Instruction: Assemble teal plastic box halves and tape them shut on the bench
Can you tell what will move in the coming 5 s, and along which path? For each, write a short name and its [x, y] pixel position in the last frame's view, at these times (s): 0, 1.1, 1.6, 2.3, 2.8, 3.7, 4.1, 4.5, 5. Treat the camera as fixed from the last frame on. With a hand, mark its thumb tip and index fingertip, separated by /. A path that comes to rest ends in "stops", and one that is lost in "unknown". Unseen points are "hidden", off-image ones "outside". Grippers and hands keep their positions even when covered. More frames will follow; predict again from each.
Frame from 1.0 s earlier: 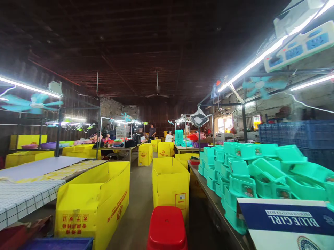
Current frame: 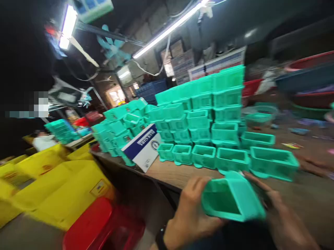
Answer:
teal plastic box: [232, 198] [244, 204] [220, 187] [243, 194] [313, 212] outside outside stops
teal plastic box: [272, 164] [272, 164] [272, 164] [272, 164] [272, 164] [301, 189] [306, 191] [304, 193] [297, 200]
white tube in clear plastic wrap: hidden [236, 179] [284, 197] [305, 200] outside hidden outside outside outside
left hand: [240, 226]/[224, 188] [239, 225]/[224, 189] [225, 205]/[207, 191] [249, 214]/[251, 218] [309, 196]/[301, 209] [291, 170]/[289, 172] [288, 178]/[293, 171] [282, 185]/[279, 175] [309, 206]/[292, 201]
right hand: [265, 193]/[245, 177] [289, 186]/[250, 183] [244, 193]/[239, 182] [263, 203]/[249, 189] [306, 224]/[302, 192] outside outside outside outside/[320, 196]

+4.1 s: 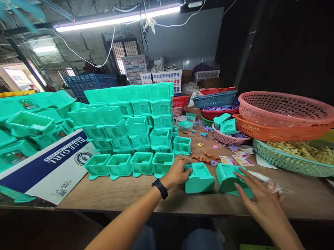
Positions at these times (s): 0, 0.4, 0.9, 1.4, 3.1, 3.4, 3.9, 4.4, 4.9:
teal plastic box: [199, 178] [197, 181] [192, 188] [192, 185] [198, 174] stops
teal plastic box: [163, 164] [163, 164] [163, 164] [163, 164] [163, 164] [162, 167] [164, 167] [173, 174] [175, 171]
teal plastic box: [142, 163] [142, 163] [142, 163] [142, 163] [142, 163] [142, 163] [145, 166] [148, 169] [150, 162]
white tube in clear plastic wrap: [266, 182] [224, 197] [222, 193] [220, 190] [229, 177] [179, 156] [180, 154] [186, 153] [159, 151]
left hand: [192, 171]/[195, 164] [188, 177]/[187, 170] [196, 191]/[191, 189] [199, 191]/[192, 189] [152, 165]/[157, 160] [130, 168]/[138, 160] [136, 171]/[141, 172] [147, 163]/[151, 161] [102, 161]/[109, 157]
right hand: [236, 185]/[231, 175] [208, 193]/[208, 184] [210, 187]/[203, 179] [210, 188]/[205, 180] [203, 192]/[196, 178] [168, 168]/[163, 163] [167, 168]/[165, 170] [175, 162]/[170, 162] [147, 166]/[142, 164]

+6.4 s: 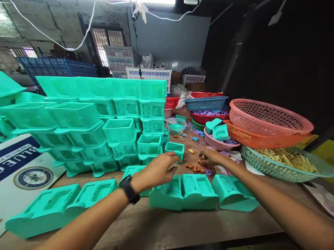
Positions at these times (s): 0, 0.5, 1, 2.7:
white tube in clear plastic wrap: [225, 156] [251, 165] hidden hidden
small brown plastic figure: hidden [239, 174] [238, 189] hidden
left hand: [175, 168]/[181, 168] [199, 174]/[199, 168] [193, 163]/[195, 164] [131, 162]/[130, 158]
right hand: [197, 161]/[199, 159] [236, 171]/[232, 172] [215, 166]/[209, 166] [174, 169]/[175, 173]

